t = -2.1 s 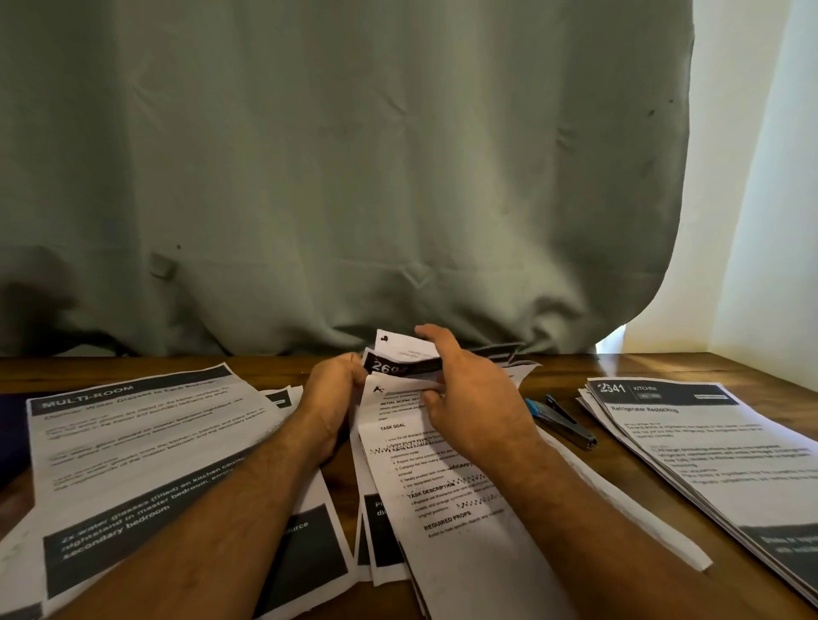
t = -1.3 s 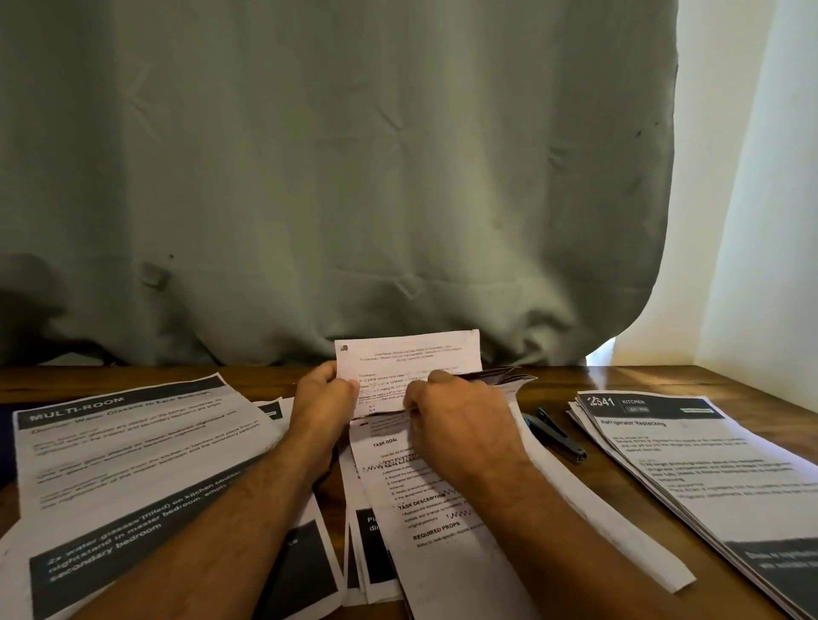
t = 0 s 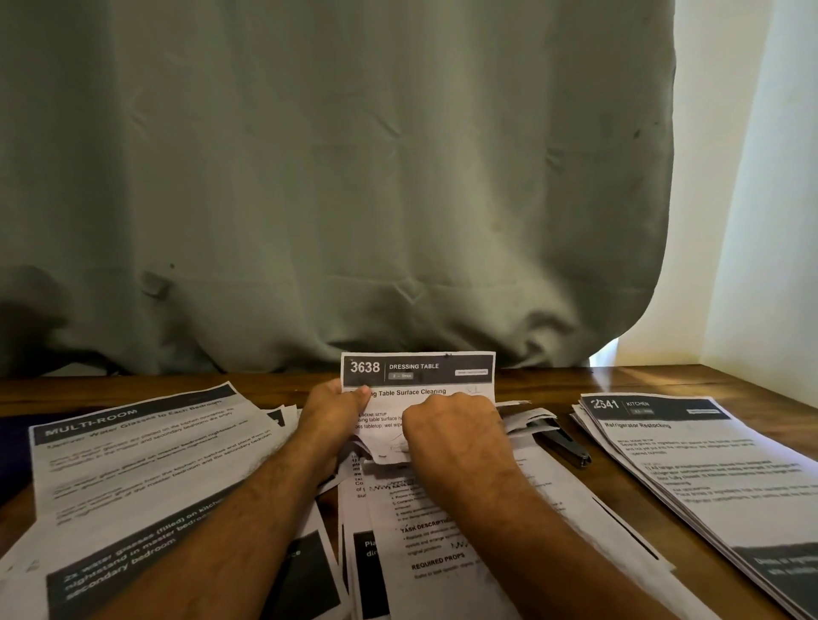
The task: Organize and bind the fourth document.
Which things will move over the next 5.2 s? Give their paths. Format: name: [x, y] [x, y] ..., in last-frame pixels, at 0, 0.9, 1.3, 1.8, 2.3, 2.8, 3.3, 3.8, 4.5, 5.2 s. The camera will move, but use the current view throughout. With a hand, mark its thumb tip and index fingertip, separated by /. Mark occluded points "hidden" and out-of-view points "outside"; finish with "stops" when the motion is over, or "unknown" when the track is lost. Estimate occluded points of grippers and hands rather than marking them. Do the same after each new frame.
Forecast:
3638 Dressing Table sheet: [417, 390] [396, 350] [395, 254] [343, 275] [357, 505] [316, 521] [287, 565] [276, 573] [268, 582] [246, 566]
paper stack topped by MULTI-ROOM sheet: [153, 483] [153, 483] [153, 483] [153, 483] [153, 483] [153, 483] [112, 554] [96, 568] [102, 559] [51, 593]
paper stack topped by annotated white sheet: [441, 531] [437, 494] [432, 479] [454, 486] [495, 472] stops
left hand: [365, 386]/[368, 385] [336, 313]/[342, 323] [305, 157]/[318, 171] [211, 182]/[221, 186] [253, 426]/[248, 410] [245, 455]/[250, 426] [210, 470]/[188, 422] [196, 492]/[173, 414] [178, 465]/[89, 417] [139, 452]/[160, 443]
right hand: [407, 445]/[415, 423] [409, 405]/[412, 378] [412, 407]/[408, 370] [449, 402]/[441, 386] [396, 430]/[392, 411] [267, 418]/[261, 356] [287, 471]/[265, 475] [256, 450]/[240, 450] [242, 462]/[226, 461] [213, 448]/[215, 366]

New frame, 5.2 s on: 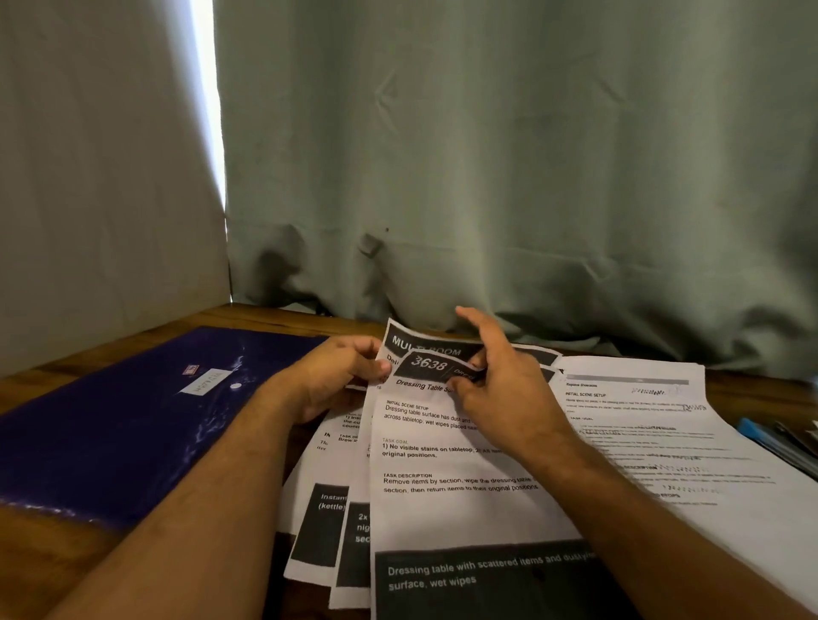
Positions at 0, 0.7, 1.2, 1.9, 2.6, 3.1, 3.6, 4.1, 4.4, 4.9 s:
3638 Dressing Table sheet: [476, 479] [476, 506] [455, 487] [453, 510] [463, 504] [460, 500] [465, 487] [461, 493] [462, 488] [464, 484]
scene information sheet with photos: hidden hidden hidden hidden hidden hidden hidden [428, 371] [441, 355] [436, 354]
paper stack topped by MULTI-ROOM sheet: [355, 454] [356, 475] [348, 466] [342, 463] [346, 472] [348, 464] [353, 459] [346, 469] [348, 465] [352, 458]
left hand: [384, 373]/[396, 369] [393, 387]/[374, 349] [377, 345]/[366, 341] [379, 334]/[386, 338] [406, 387]/[381, 364] [389, 351]/[371, 320] [408, 357]/[421, 370] [400, 368]/[381, 351] [404, 359]/[397, 352] [402, 365]/[399, 349]
right hand: [447, 380]/[454, 313] [457, 415]/[438, 388] [425, 399]/[416, 345] [421, 421]/[407, 395] [453, 417]/[437, 395] [457, 411]/[442, 396] [460, 403]/[451, 371] [461, 413]/[447, 390] [459, 389]/[446, 378] [462, 383]/[446, 373]

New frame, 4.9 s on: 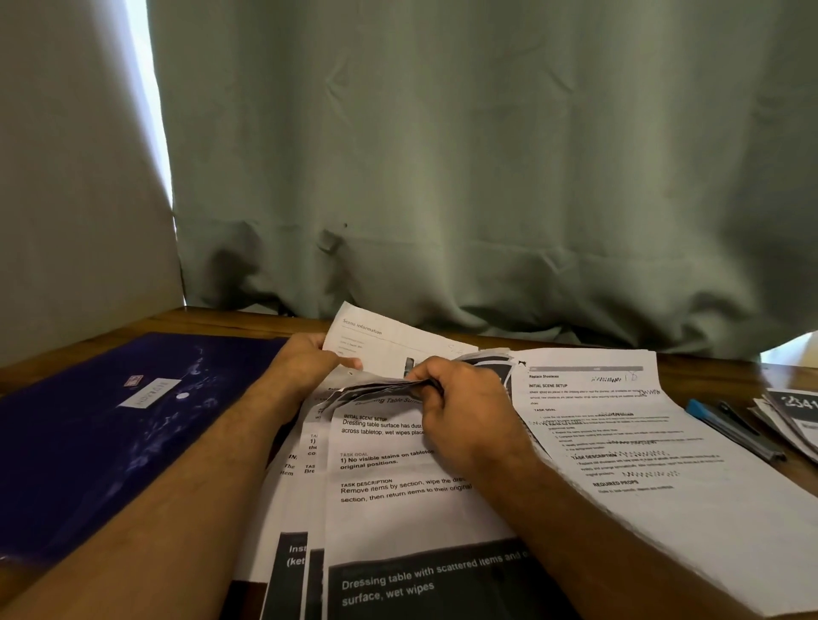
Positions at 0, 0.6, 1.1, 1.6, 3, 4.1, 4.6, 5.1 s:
3638 Dressing Table sheet: [424, 483] [431, 486] [422, 470] [461, 409] [543, 464] [536, 466] [541, 467] [547, 455]
scene information sheet with photos: [396, 352] [376, 326] [407, 257] [500, 148] [431, 479] [420, 534] hidden hidden
paper stack topped by MULTI-ROOM sheet: [303, 467] [308, 472] [315, 454] [340, 425] stops
left hand: [362, 364]/[359, 348] [319, 298]/[321, 295] [334, 163]/[330, 172] outside/[409, 15] [474, 339]/[493, 364] [468, 337]/[484, 352] [476, 349]/[486, 351] [495, 359]/[492, 344]
right hand: [420, 380]/[405, 371] [413, 378]/[402, 372] [403, 383]/[397, 366] [486, 285]/[479, 285] [514, 340]/[519, 348] [534, 327]/[529, 315] [523, 325]/[517, 300] [508, 303]/[499, 296]

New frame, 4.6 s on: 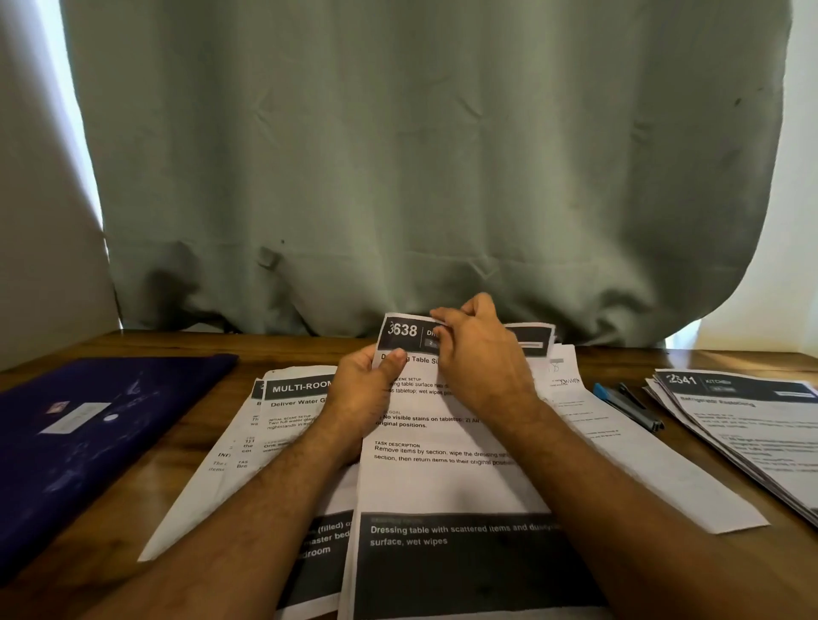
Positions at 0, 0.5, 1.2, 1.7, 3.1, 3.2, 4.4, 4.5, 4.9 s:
3638 Dressing Table sheet: [460, 454] [464, 442] [484, 436] [582, 442] [561, 471] [565, 466] stops
paper stack topped by annotated white sheet: [613, 441] [613, 441] [613, 441] [613, 441] [518, 349] [511, 348] [499, 365] stops
left hand: [401, 351]/[411, 352] [415, 359]/[415, 346] [409, 348]/[414, 346] [463, 386]/[471, 415] [457, 343]/[460, 338] [466, 350]/[472, 342] [442, 351]/[444, 341] [445, 354]/[450, 343] [478, 372]/[489, 381]
right hand: [438, 327]/[434, 305] [425, 308]/[419, 301] [420, 313]/[422, 314] [510, 310]/[508, 313] [517, 379]/[512, 365] [516, 376]/[509, 337] [527, 387]/[515, 388] [527, 385]/[513, 386] [528, 390]/[517, 336]

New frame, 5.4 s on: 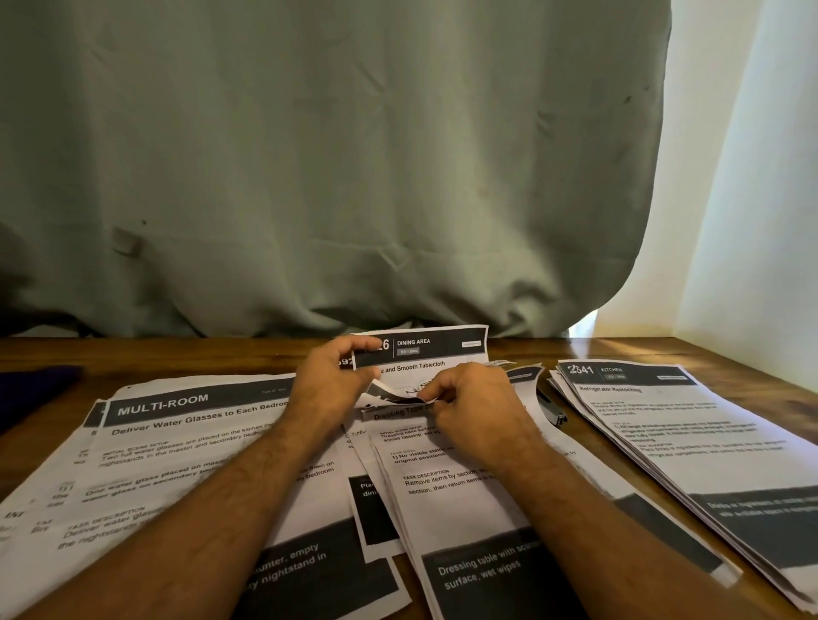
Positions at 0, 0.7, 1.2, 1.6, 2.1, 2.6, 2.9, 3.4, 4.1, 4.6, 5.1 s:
3638 Dressing Table sheet: [467, 481] [470, 486] [470, 490] [470, 482] [467, 483] [463, 483] [465, 477] [472, 470] [464, 421] [454, 373] [392, 422]
question sheet with handwritten notes: hidden hidden hidden [408, 366] [393, 379] [393, 351] [406, 339] [399, 278] [341, 121] [302, 295] [274, 389]
paper stack topped by annotated white sheet: [412, 371] [398, 384] [393, 372] [388, 397] [366, 462] [363, 463] [364, 455] [366, 459] [522, 474] stops
left hand: [380, 369]/[382, 339] [368, 379]/[365, 372] [366, 371]/[351, 332] [367, 382]/[389, 388] [363, 383]/[328, 367] [363, 363]/[336, 324] [358, 340]/[359, 331] [349, 203]/[347, 199] outside [247, 218]/[250, 211] [303, 341]/[316, 334]
right hand: [431, 402]/[415, 395] [434, 408]/[421, 397] [433, 410]/[419, 401] [436, 404]/[420, 374] [432, 406]/[419, 397] [437, 386]/[423, 382] [445, 367]/[426, 364] [442, 379]/[425, 367] [468, 273]/[453, 247] [465, 178]/[442, 160] [366, 279]/[345, 279]

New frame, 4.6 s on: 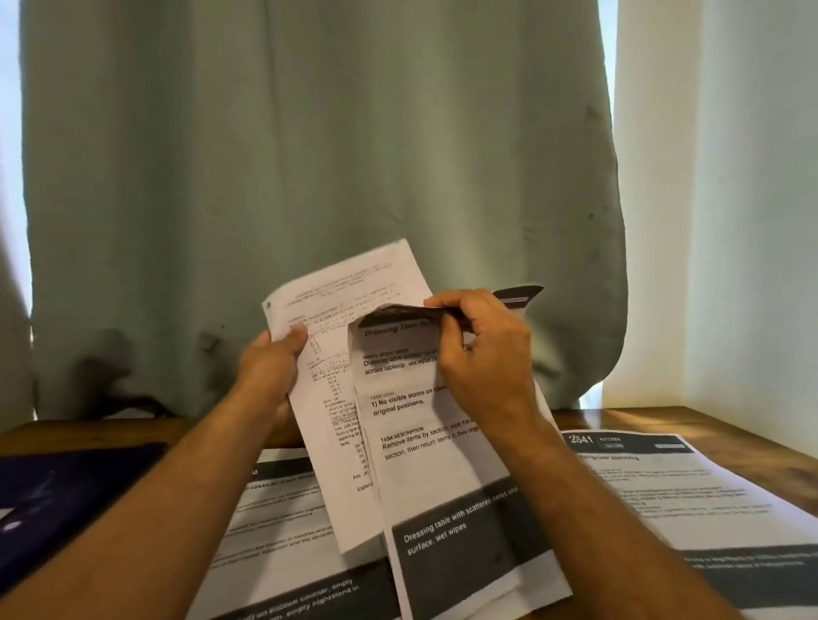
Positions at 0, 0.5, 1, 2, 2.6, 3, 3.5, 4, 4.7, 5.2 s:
3638 Dressing Table sheet: [450, 441] [412, 485] [416, 516] [412, 532] [416, 537] [405, 570] [386, 572] [346, 555] [339, 559] [339, 558]
question sheet with handwritten notes: [343, 384] [320, 458] [336, 491] hidden hidden hidden hidden hidden hidden hidden
paper stack topped by MULTI-ROOM sheet: [281, 543] [281, 543] [281, 543] [281, 543] [281, 543] [246, 565] [230, 571] [199, 576] [212, 563] [200, 568]
left hand: [306, 330]/[308, 324] [341, 418]/[351, 412] [346, 426]/[355, 419] [341, 421]/[346, 418] [326, 403]/[348, 420] [297, 493]/[277, 451] [283, 483]/[280, 470] [275, 449]/[277, 456] [267, 456]/[249, 459] [232, 451]/[237, 442]
right hand: [450, 309]/[435, 298] [389, 370]/[373, 370] [400, 414]/[395, 410] [385, 407]/[374, 392] [385, 429]/[379, 428] [368, 493]/[358, 490] [347, 475]/[340, 474] [297, 485]/[292, 443] [279, 484]/[280, 459] [281, 480]/[281, 439]

